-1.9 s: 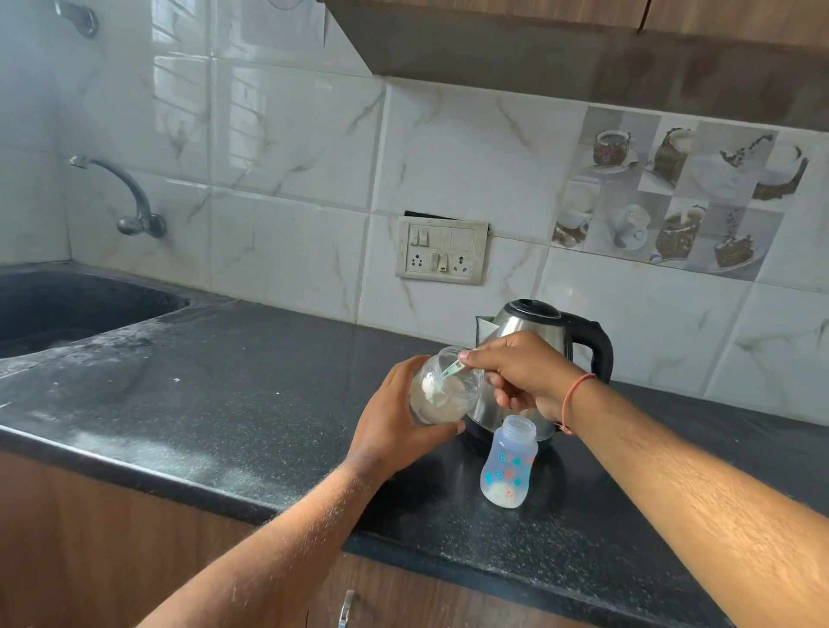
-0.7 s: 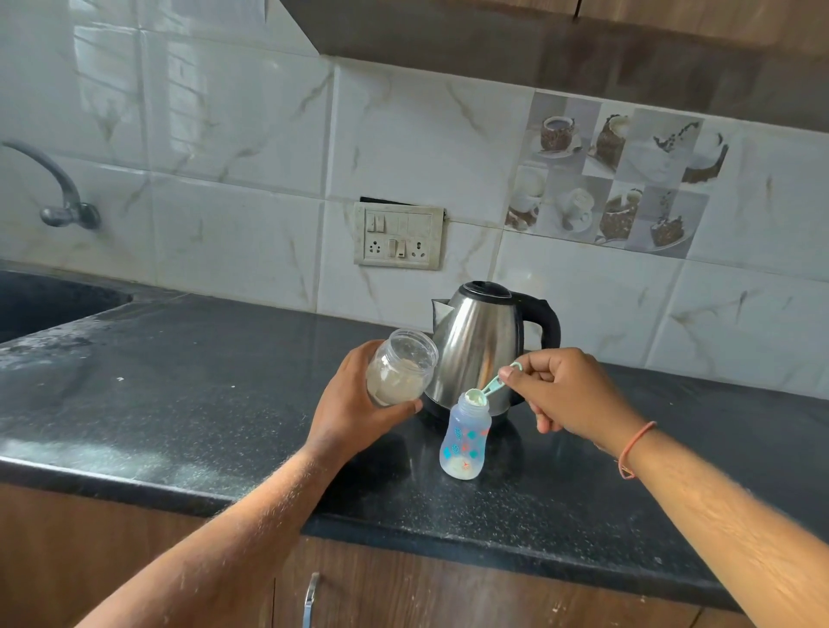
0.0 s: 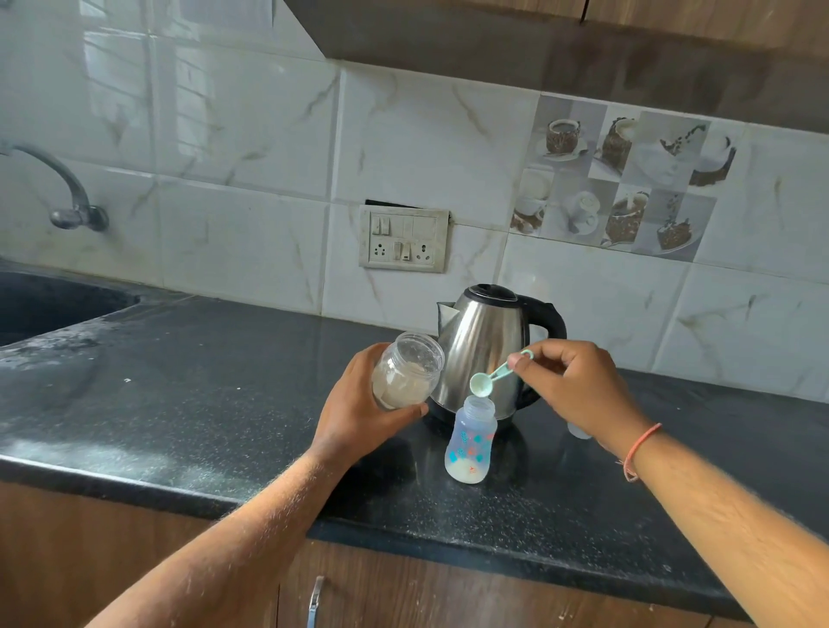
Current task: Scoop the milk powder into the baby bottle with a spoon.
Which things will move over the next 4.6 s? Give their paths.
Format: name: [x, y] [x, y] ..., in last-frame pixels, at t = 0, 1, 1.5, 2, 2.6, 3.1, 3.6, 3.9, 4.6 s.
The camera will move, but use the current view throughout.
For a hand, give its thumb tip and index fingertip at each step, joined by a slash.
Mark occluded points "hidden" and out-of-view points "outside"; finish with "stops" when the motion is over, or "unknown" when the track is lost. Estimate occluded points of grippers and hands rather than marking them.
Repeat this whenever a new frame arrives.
small green measuring spoon: [496, 374] [406, 375] [405, 376] [441, 340] [500, 382] [496, 397] [496, 403] [501, 379] [413, 371]
right hand: [512, 354]/[512, 370] [409, 366]/[418, 381] [410, 360]/[413, 371] [459, 325]/[454, 341] [516, 365]/[512, 376] [510, 397]/[502, 393] [508, 404]/[503, 400] [518, 362]/[515, 376] [414, 362]/[411, 359]

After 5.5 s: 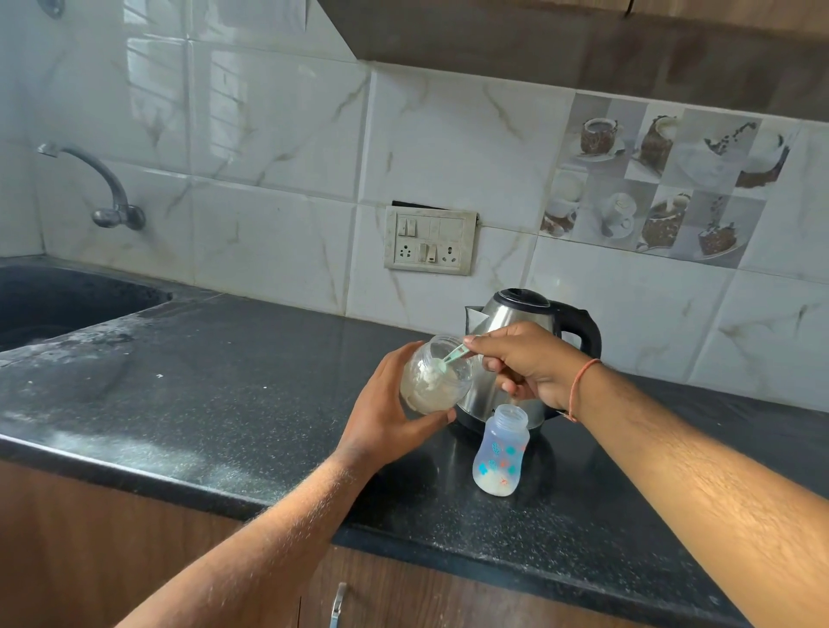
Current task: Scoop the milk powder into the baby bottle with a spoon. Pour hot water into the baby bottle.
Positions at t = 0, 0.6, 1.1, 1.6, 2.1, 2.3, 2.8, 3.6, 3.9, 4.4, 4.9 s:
glass jar of milk powder: [435, 377] [432, 374] [432, 374] [433, 374] [434, 376] [435, 375] [434, 377] [377, 368] stops
small green measuring spoon: [453, 355] [527, 369] [530, 396] [524, 411] [530, 378] [504, 345] [442, 366] hidden hidden hidden [374, 373]
steel electric kettle: [516, 361] [516, 361] [516, 361] [516, 361] [516, 361] [516, 361] [516, 361] [516, 361] [518, 362] [544, 382] [591, 412]
left hand: [455, 409]/[426, 343] [451, 409]/[419, 344] [451, 411]/[420, 346] [451, 411]/[422, 346] [453, 411]/[421, 347] [454, 413]/[422, 348] [456, 413]/[422, 351] [413, 386]/[356, 352] [408, 365]/[344, 344] [467, 403]/[435, 357] [518, 463]/[502, 423]
right hand: [466, 339]/[462, 354] [544, 353]/[539, 367] [551, 375]/[542, 392] [539, 409]/[532, 407] [553, 355]/[549, 377] [529, 329]/[535, 365] [453, 333]/[468, 336] [606, 328]/[591, 358] [613, 327]/[572, 360] [637, 349]/[601, 385] [688, 369]/[654, 394]

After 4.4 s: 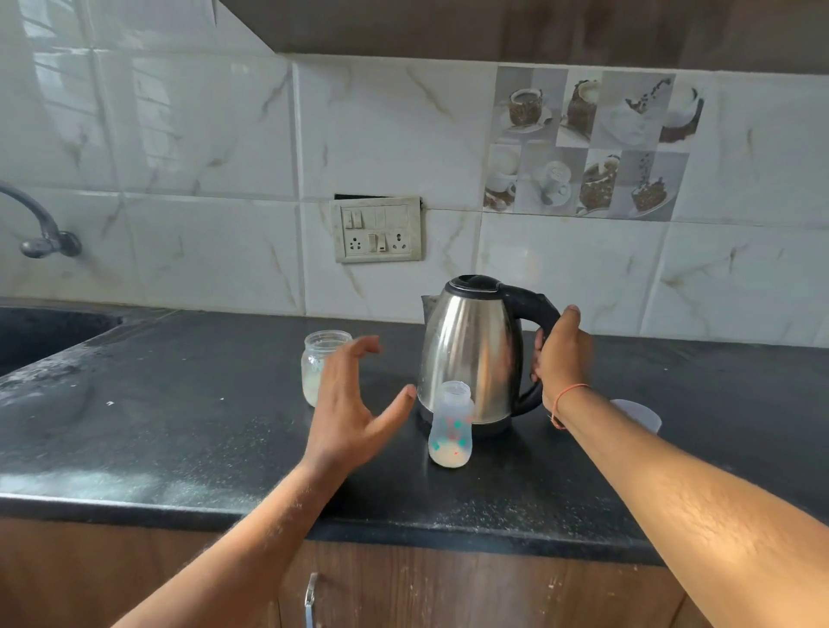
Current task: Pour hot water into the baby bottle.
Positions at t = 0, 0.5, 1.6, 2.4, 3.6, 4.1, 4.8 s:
patterned baby bottle: [451, 426] [437, 419] [405, 381] [385, 392] [380, 397] stops
steel electric kettle: [474, 355] [518, 377] [515, 377] [495, 374] [486, 376] [486, 376] [478, 378]
left hand: [410, 385]/[377, 345] [464, 434]/[448, 399] [418, 383]/[411, 360] [399, 396]/[389, 363] [394, 401]/[379, 369] stops
right hand: [569, 311]/[538, 350] [614, 323]/[585, 351] [591, 274]/[581, 324] [553, 260]/[549, 309] [545, 259]/[542, 309] [547, 262]/[545, 308] [537, 262]/[537, 305]

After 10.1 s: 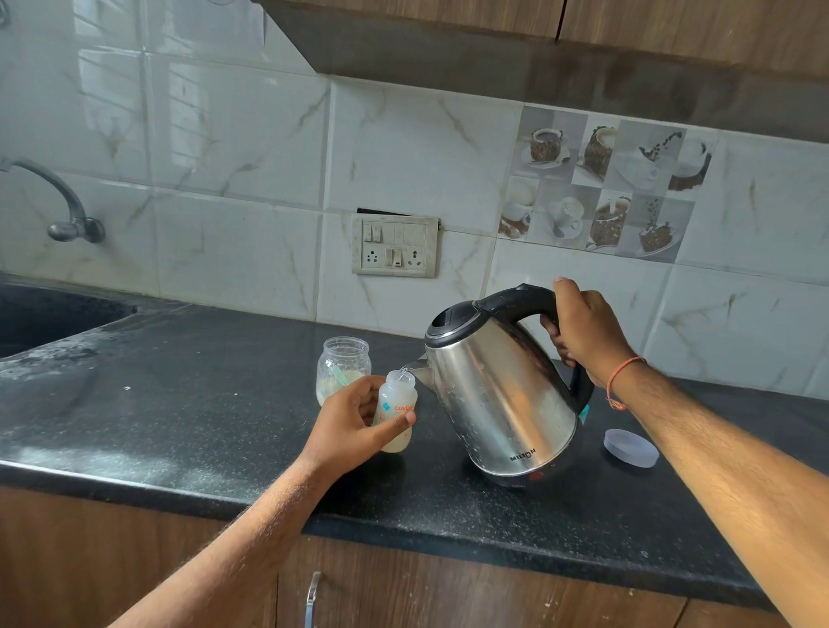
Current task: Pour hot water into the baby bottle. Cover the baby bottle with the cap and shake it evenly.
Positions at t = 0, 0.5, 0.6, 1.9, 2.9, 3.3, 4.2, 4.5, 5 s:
patterned baby bottle: [395, 412] [399, 415] [401, 415] [401, 415] [450, 442] [470, 451] stops
steel electric kettle: [500, 390] [513, 393] [522, 397] [473, 369] stops
teal bottle cap with nipple: [586, 412] [586, 412] [586, 412] [586, 412] [586, 412] [586, 412] [552, 408] [513, 416] [476, 407]
left hand: [410, 415]/[394, 387] [416, 419]/[399, 389] [417, 419]/[400, 390] [415, 420]/[399, 390] [469, 454]/[450, 411] [487, 463]/[469, 420] [482, 480]/[470, 432] [480, 480]/[475, 438] [481, 479]/[472, 442]
right hand: [557, 287]/[552, 330] [588, 300]/[573, 342] [604, 316]/[585, 350] [562, 336]/[533, 355] [572, 415]/[598, 401] [560, 406]/[591, 392] [533, 422]/[563, 392] [493, 429]/[517, 390] [478, 423]/[482, 393]

